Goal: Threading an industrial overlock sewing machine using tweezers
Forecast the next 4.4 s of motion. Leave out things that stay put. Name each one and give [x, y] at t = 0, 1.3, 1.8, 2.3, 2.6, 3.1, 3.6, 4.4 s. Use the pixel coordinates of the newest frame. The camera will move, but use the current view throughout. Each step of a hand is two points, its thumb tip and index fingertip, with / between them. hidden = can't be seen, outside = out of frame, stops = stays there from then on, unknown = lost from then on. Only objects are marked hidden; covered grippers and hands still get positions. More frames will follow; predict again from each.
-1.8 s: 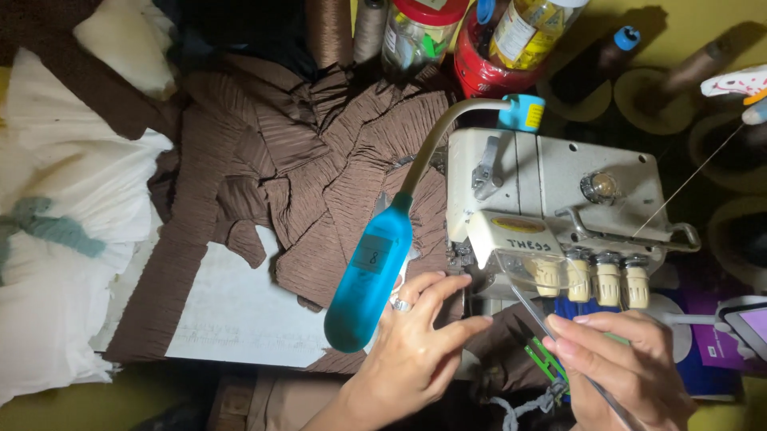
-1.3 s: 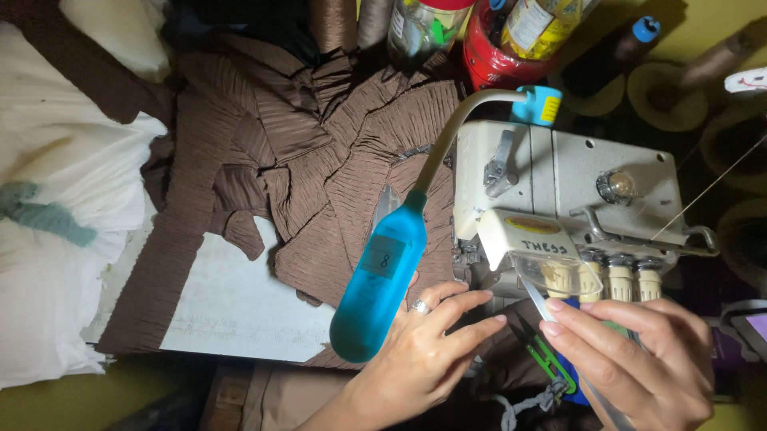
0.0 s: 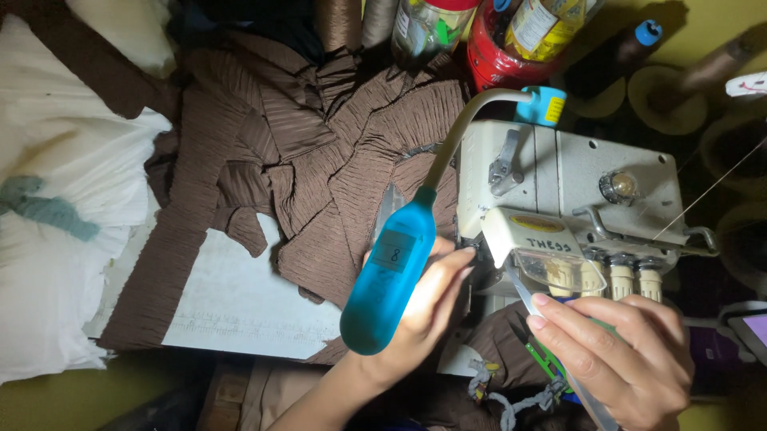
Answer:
long metal tweezers: [561, 352] [573, 344] [542, 342] [527, 355] [525, 352] [532, 350] [553, 367] [571, 373]
left hand: [466, 270]/[467, 251] [448, 249]/[453, 256] [449, 252]/[452, 255] [448, 252]/[450, 255] [449, 253]/[450, 256] [448, 254]/[451, 255] [444, 255]/[450, 258] [381, 274]/[384, 248]
right hand: [555, 330]/[532, 320] [550, 318]/[568, 323] [517, 309]/[532, 316] [508, 322]/[521, 328] [506, 314]/[516, 323] [509, 315]/[522, 324] [526, 329]/[539, 341] [551, 375]/[574, 374]

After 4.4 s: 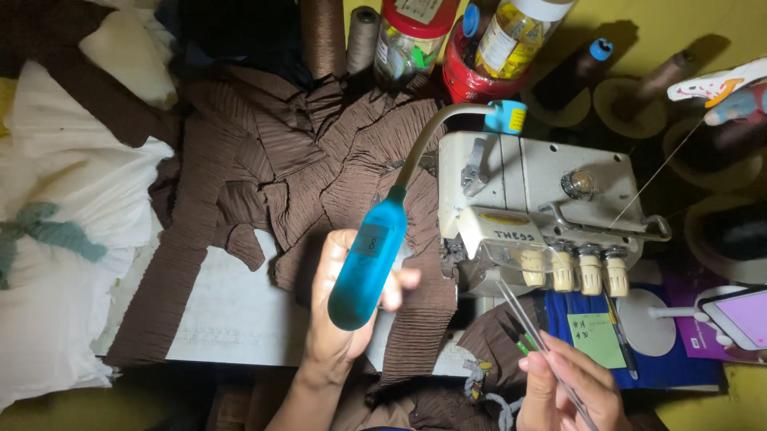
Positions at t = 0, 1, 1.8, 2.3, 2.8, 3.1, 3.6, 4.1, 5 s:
long metal tweezers: [548, 356] [522, 367] [529, 371] [511, 384] [509, 396] [478, 398] [481, 386] [534, 334] [530, 320]
left hand: [365, 269]/[369, 248] [468, 312]/[476, 296] [453, 302]/[464, 299] [429, 307]/[452, 302] [380, 313]/[445, 267] [382, 307]/[450, 268] [397, 305]/[450, 268] [373, 306]/[386, 259] [428, 290]/[434, 264]
right hand: [530, 359]/[550, 356] [532, 386]/[550, 391] [553, 394]/[558, 398] [522, 402]/[547, 407] [515, 421]/[540, 422] [490, 423]/[506, 410] [500, 413]/[506, 400] [515, 306]/[525, 316] [508, 286]/[512, 295]

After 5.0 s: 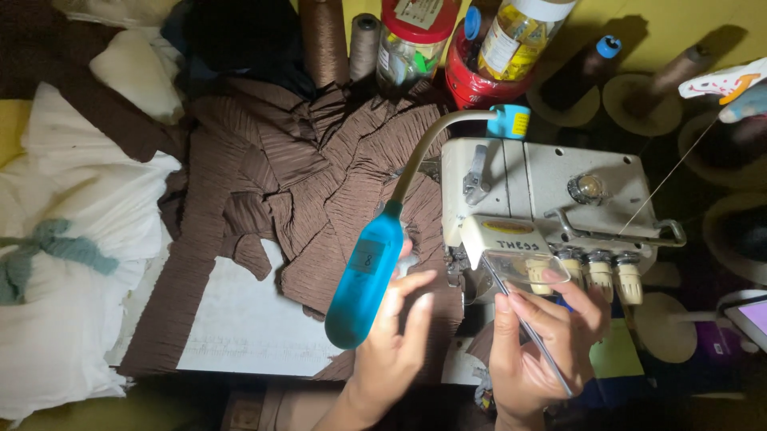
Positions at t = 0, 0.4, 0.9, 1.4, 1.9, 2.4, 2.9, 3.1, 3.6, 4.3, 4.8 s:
long metal tweezers: [529, 328] [531, 328] [546, 321] [548, 315] [546, 315] [536, 320] [535, 318] [540, 325] [509, 322] [530, 368] [537, 400]
left hand: [426, 298]/[432, 272] [479, 276]/[455, 271] [469, 277]/[458, 283] [481, 283]/[457, 269] [461, 264]/[457, 273] [461, 265]/[452, 273] [459, 266]/[458, 257] [455, 267]/[458, 258] [451, 268]/[454, 255] [452, 290]/[463, 284] [454, 354]/[462, 357]
right hand: [506, 293]/[510, 302] [509, 295]/[514, 302] [523, 281]/[528, 289] [525, 279]/[530, 287] [525, 276]/[532, 284] [512, 288]/[519, 289] [512, 284]/[521, 286] [514, 289]/[528, 289] [486, 277]/[494, 285] [503, 352]/[512, 350] [538, 413]/[572, 398]

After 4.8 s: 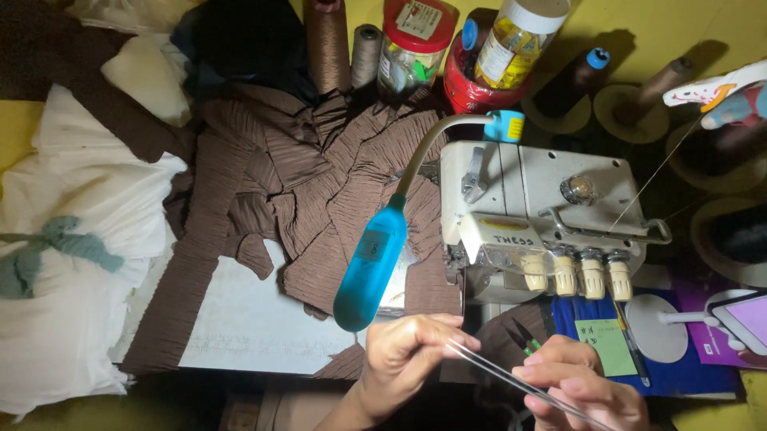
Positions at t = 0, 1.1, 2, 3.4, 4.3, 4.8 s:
long metal tweezers: [531, 389] [526, 373] [530, 356] [490, 320] [494, 321] [482, 317]
left hand: [452, 344]/[459, 347] [461, 319]/[468, 306] [440, 255]/[435, 270] [428, 256]/[426, 264] stops
right hand: [532, 402]/[563, 385] [523, 373]/[539, 380] [519, 347]/[528, 351] [493, 313]/[474, 309] [476, 300]/[483, 309] [469, 299]/[466, 303]

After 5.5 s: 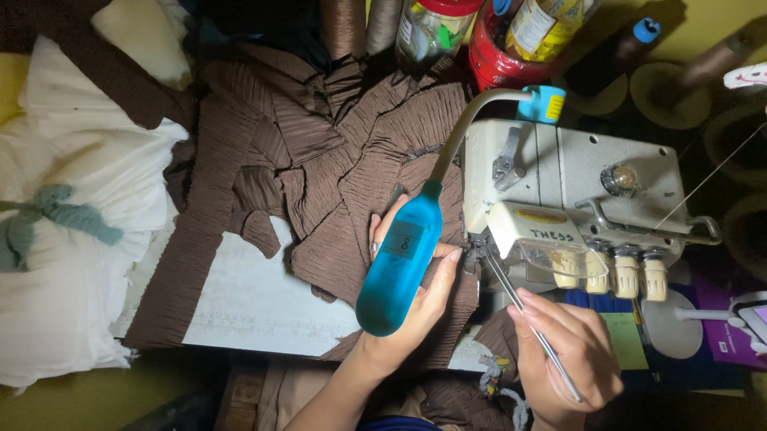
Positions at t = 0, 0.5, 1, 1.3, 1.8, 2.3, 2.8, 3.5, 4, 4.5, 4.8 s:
long metal tweezers: [532, 326] [533, 323] [530, 325] [531, 323] [526, 320] [522, 321] [522, 319] [518, 318] [541, 317] [537, 316] [522, 321]
left hand: [452, 251]/[453, 253] [453, 252]/[452, 254] [452, 253]/[453, 251] [452, 252]/[452, 252] [451, 253]/[451, 252] [451, 253]/[453, 250] [450, 253]/[451, 247] [449, 253]/[449, 241] [450, 253]/[451, 245] [449, 253]/[453, 246] [450, 252]/[439, 228]
right hand: [508, 304]/[525, 311] [509, 300]/[520, 309] [505, 303]/[518, 309] [506, 300]/[521, 310] [508, 298]/[513, 306] [503, 297]/[508, 303] [505, 297]/[507, 305] [500, 296]/[503, 303] [521, 297]/[534, 305] [516, 293]/[524, 302] [504, 298]/[504, 303]

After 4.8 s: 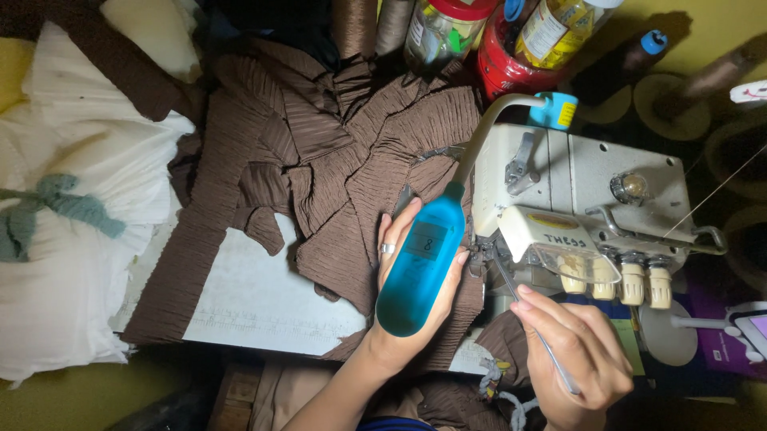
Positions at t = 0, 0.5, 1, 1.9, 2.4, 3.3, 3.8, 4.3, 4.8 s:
long metal tweezers: [535, 323] [519, 319] [547, 321] [543, 316] [535, 315] [510, 322] [512, 327] [508, 322] [515, 329]
right hand: [516, 299]/[516, 305] [517, 308]/[504, 303] [524, 300]/[533, 308] [526, 294]/[530, 303] [512, 296]/[524, 302] [494, 299]/[498, 303] [498, 305]/[499, 311] [496, 301]/[496, 309] [498, 307]/[503, 312]

